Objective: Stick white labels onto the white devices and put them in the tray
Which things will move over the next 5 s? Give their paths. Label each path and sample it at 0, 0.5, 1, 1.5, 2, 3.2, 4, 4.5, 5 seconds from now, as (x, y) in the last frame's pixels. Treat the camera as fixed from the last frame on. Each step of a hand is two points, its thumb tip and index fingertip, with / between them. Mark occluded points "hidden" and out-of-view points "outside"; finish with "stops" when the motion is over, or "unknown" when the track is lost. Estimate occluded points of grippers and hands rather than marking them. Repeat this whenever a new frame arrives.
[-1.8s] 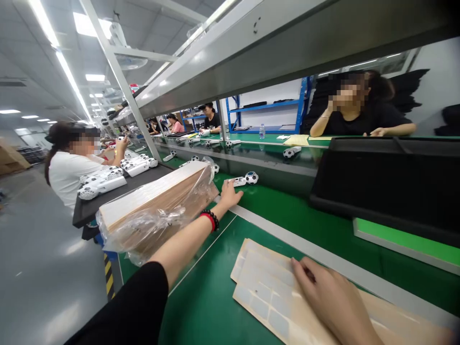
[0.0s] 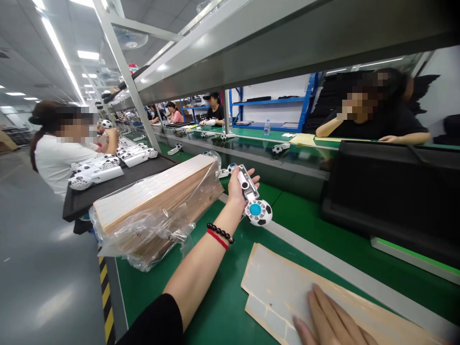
white soccer-ball-patterned device: (252, 196) (275, 207) (281, 206) (285, 207) (293, 212) (356, 280) (359, 283) (358, 284) (372, 286)
tan label backing sheet: (295, 326) (295, 326) (295, 326) outside outside outside stops
small white label: hidden hidden hidden hidden (307, 303) (406, 301) (409, 305) (410, 306) (420, 307)
left hand: (238, 167)/(252, 170) (283, 171)/(278, 175) (298, 178)/(290, 175) (307, 182)/(298, 178) (321, 193)/(310, 186) (411, 322)/(431, 297) (418, 324)/(425, 289) (422, 330)/(420, 288) outside/(444, 284)

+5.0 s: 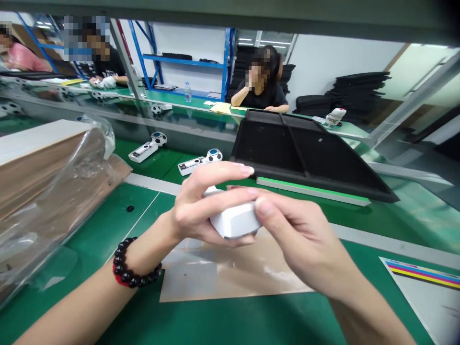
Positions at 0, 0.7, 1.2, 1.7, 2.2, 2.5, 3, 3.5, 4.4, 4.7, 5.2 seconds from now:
white soccer-ball-patterned device: (233, 218) (284, 146) stops
white soccer-ball-patterned device: (200, 162) (211, 164) (190, 167) (209, 160) (239, 217) (239, 219) (240, 221) (239, 222) (252, 223) (280, 172) (266, 144)
white soccer-ball-patterned device: (148, 148) (148, 148) (148, 148) (148, 148) (148, 148) (148, 148) (148, 148) (148, 148) (148, 148) (148, 148) (216, 158)
small white label: hidden hidden hidden (206, 246) (263, 223) (254, 230) (250, 226) (250, 227) (262, 226) hidden hidden
left hand: (262, 243)/(256, 200) (201, 180)/(193, 169) (162, 151)/(174, 154) (222, 172)/(213, 151) (258, 227)/(253, 206) (257, 225)/(255, 209) (259, 226)/(256, 208) (260, 228)/(256, 209) (273, 235)/(284, 185) (228, 189)/(229, 175) (214, 166)/(209, 165)
right hand: (247, 209)/(227, 215) (247, 209)/(247, 208) (220, 265)/(213, 254) (217, 273)/(221, 252) (257, 219)/(273, 235) (250, 234)/(268, 237) (247, 227)/(265, 234) (249, 228)/(266, 236) (236, 230)/(241, 215) (294, 170)/(298, 163) (243, 214)/(240, 215)

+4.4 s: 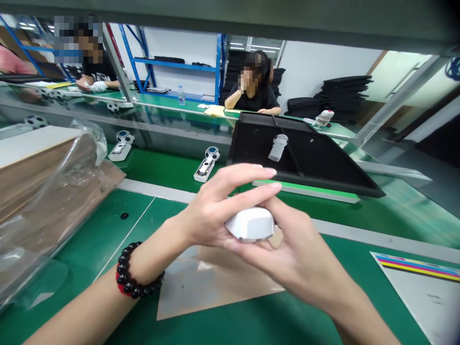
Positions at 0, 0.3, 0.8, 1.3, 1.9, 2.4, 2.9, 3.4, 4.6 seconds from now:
white soccer-ball-patterned device: (249, 224) (274, 173) (260, 145) stops
white soccer-ball-patterned device: (207, 164) (207, 164) (211, 161) (169, 175) (180, 167) (188, 176) (251, 206) (255, 210) (256, 218)
small white label: hidden hidden hidden hidden hidden (190, 336) (282, 216) (275, 218) (268, 225)
left hand: (270, 236)/(278, 187) (225, 192)/(225, 177) (210, 169)/(204, 168) (152, 149)/(170, 153) (168, 122)/(185, 132) (202, 129)/(209, 138) (279, 233)/(271, 191) (282, 236)/(276, 198) (295, 255)/(285, 194)
right hand: (233, 233)/(238, 218) (288, 170)/(291, 164) (240, 216)/(237, 217) (218, 277)/(214, 275) (213, 282)/(210, 273) (212, 329)/(208, 315) (277, 218)/(291, 219) (272, 227)/(289, 223) (274, 208)/(254, 225)

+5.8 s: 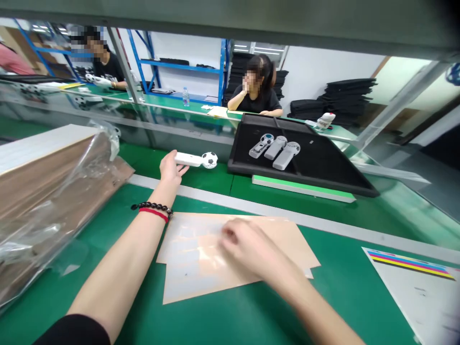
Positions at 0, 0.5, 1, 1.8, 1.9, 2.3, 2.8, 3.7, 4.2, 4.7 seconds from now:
white soccer-ball-patterned device: (195, 160) (194, 161) (198, 159) (207, 143) (208, 145) (216, 174) (223, 172) (250, 189) (259, 201) (261, 204)
tan label backing sheet: (240, 259) (240, 258) (236, 260) (219, 265) (216, 262) (219, 268) (230, 254) (217, 253) stops
left hand: (177, 149)/(177, 151) (172, 128)/(192, 137) (180, 107)/(204, 123) (237, 153)/(235, 124) (245, 166)/(240, 130) (263, 201)/(257, 157) (263, 195)/(259, 150) (273, 210)/(275, 180) (285, 227)/(283, 192) (283, 222)/(284, 192)
right hand: (229, 234)/(224, 237) (219, 287)/(215, 289) (215, 284)/(213, 271) (217, 322)/(210, 301) outside/(203, 316) (217, 305)/(207, 274) (213, 279)/(207, 268) (278, 193)/(289, 212) (276, 198)/(286, 214) (273, 209)/(287, 215)

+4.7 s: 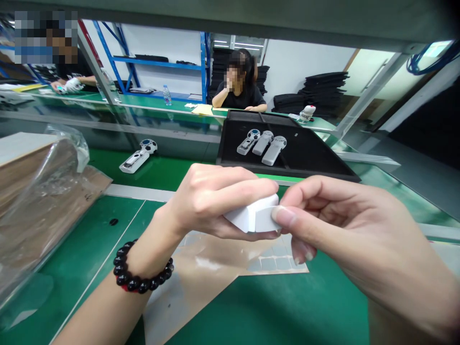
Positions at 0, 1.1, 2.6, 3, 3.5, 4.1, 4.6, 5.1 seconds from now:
white soccer-ball-patterned device: (250, 215) (283, 221) (307, 156) stops
white soccer-ball-patterned device: (139, 156) (139, 156) (156, 167) (164, 158) (179, 156) (239, 199) (241, 202) (242, 203)
tan label backing sheet: (206, 273) (206, 273) (216, 265) (214, 267) (202, 270) (203, 274) stops
small white label: hidden hidden hidden hidden (154, 290) (257, 202) (256, 206) (257, 207)
left hand: (277, 231)/(276, 197) (265, 209)/(262, 176) (114, 146)/(139, 149) (124, 121)/(152, 133) (191, 142)/(187, 129) (260, 215)/(260, 189) stops
right hand: (265, 220)/(281, 226) (298, 183)/(298, 191) (177, 271)/(174, 264) (178, 271)/(172, 261) (155, 336)/(166, 287) (255, 207)/(270, 203) (255, 210)/(272, 207) (253, 213)/(271, 209)

